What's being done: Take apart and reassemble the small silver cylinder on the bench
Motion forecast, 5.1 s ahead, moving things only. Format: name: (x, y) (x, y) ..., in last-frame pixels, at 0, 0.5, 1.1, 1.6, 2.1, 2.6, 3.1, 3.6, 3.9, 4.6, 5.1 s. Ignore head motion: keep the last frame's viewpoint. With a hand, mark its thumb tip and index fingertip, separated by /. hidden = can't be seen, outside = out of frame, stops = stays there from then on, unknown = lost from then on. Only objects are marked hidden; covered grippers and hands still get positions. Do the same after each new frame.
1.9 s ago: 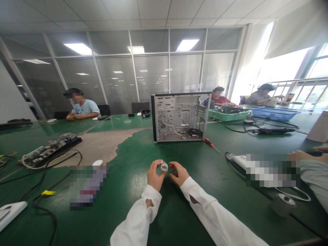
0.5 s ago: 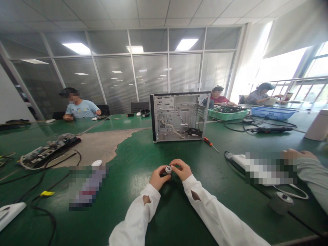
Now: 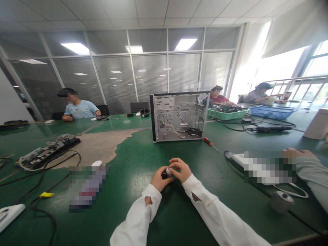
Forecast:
small silver cylinder: (168, 172) (165, 169) (165, 171) (165, 170) (166, 171) (167, 172) (169, 174) (170, 175) (170, 176) (222, 180) (235, 183)
left hand: (172, 179)/(172, 169) (167, 175)/(165, 163) (160, 177)/(162, 164) (159, 176)/(162, 165) (160, 176)/(164, 169) (160, 177)/(164, 168) (161, 177)/(165, 170) stops
right hand: (171, 170)/(169, 169) (176, 169)/(175, 169) (189, 156)/(190, 156) (187, 158)/(189, 157) (186, 159)/(187, 157) (183, 158)/(183, 158) (186, 166)/(183, 167) (179, 170)/(174, 166) (169, 181)/(164, 170) (218, 183)/(217, 173) unknown

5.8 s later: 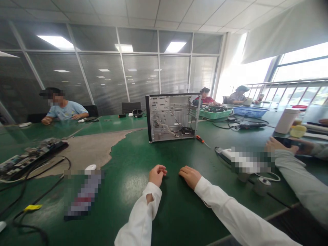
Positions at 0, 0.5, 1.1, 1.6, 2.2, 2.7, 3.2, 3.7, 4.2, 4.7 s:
small silver cylinder: (262, 187) hidden hidden hidden hidden hidden (263, 183) (231, 184) (167, 166) (167, 165)
right hand: (184, 173)/(180, 176) (240, 162)/(238, 161) (246, 166)/(246, 166) (247, 167)/(248, 168) (248, 168)/(247, 169) (246, 169)/(246, 169) (256, 179)/(267, 166) (226, 184)/(231, 167) (167, 172)/(169, 155) (173, 173)/(168, 159)

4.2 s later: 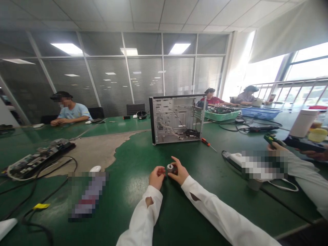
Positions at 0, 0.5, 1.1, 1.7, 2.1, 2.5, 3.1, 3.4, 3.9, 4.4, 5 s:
left hand: (163, 176)/(165, 169) (171, 177)/(168, 168) (170, 175)/(168, 168) (166, 173)/(168, 167) (166, 174)/(167, 167) (169, 176)/(168, 168) (173, 178)/(171, 170) (173, 177)/(168, 169) (170, 172)/(171, 168) (169, 171)/(175, 168) (175, 170)/(174, 169)
right hand: (171, 176)/(172, 158) (177, 177)/(172, 162) (173, 174)/(174, 163) (172, 177)/(172, 164) (175, 178)/(173, 163) (176, 179)/(170, 166) (177, 183)/(170, 165) (178, 182)/(173, 163) (174, 182)/(174, 162) (173, 182)/(175, 162) (176, 181)/(175, 164)

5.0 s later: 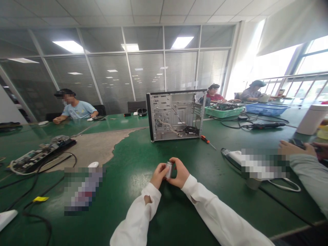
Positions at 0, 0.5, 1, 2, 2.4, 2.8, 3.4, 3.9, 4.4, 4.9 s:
left hand: (169, 167)/(169, 166) (171, 170)/(167, 168) (165, 165)/(171, 167) (173, 174)/(170, 169) (168, 172)/(168, 165) (168, 172)/(167, 164) (159, 179)/(162, 165) (151, 167)/(152, 162) (162, 175)/(162, 165) (164, 175)/(163, 167)
right hand: (169, 178)/(170, 161) (169, 183)/(167, 163) (170, 184)/(168, 161) (172, 179)/(168, 163) (173, 177)/(170, 156) (177, 174)/(170, 158) (179, 168)/(176, 159) (178, 160)/(178, 160) (169, 167)/(168, 163) (164, 164)/(163, 164)

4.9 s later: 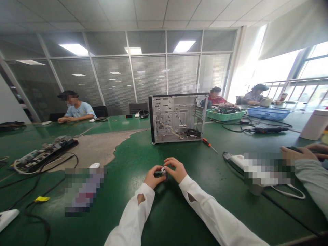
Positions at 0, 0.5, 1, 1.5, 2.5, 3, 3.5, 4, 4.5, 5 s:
small silver cylinder: (163, 172) (162, 171) (163, 173) (163, 173) (163, 173) (163, 173) (163, 171) (163, 170) (205, 195) (231, 197)
left hand: (165, 178)/(164, 169) (163, 177)/(162, 168) (154, 176)/(158, 166) (155, 177)/(159, 167) (159, 166)/(159, 165) unknown
right hand: (166, 167)/(164, 166) (176, 173)/(175, 169) (188, 160)/(188, 159) stops

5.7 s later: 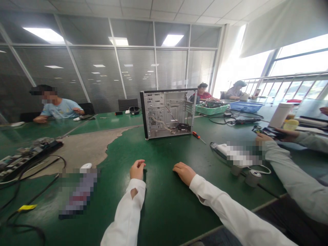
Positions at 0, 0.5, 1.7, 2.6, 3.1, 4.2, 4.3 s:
small silver cylinder: (236, 170) (236, 170) hidden (159, 163) (157, 163) (161, 163) (161, 163)
left hand: (143, 163)/(144, 162) (143, 163)/(144, 161) (143, 163)/(144, 162) (162, 172)/(158, 162) (160, 168)/(157, 162) (163, 169)/(159, 162) (162, 166)/(159, 163)
right hand: (176, 170)/(172, 172) (257, 169)/(259, 166) (234, 164)/(234, 163) (165, 168)/(164, 153) (166, 168)/(163, 154) (163, 174)/(162, 157) (162, 174)/(163, 157)

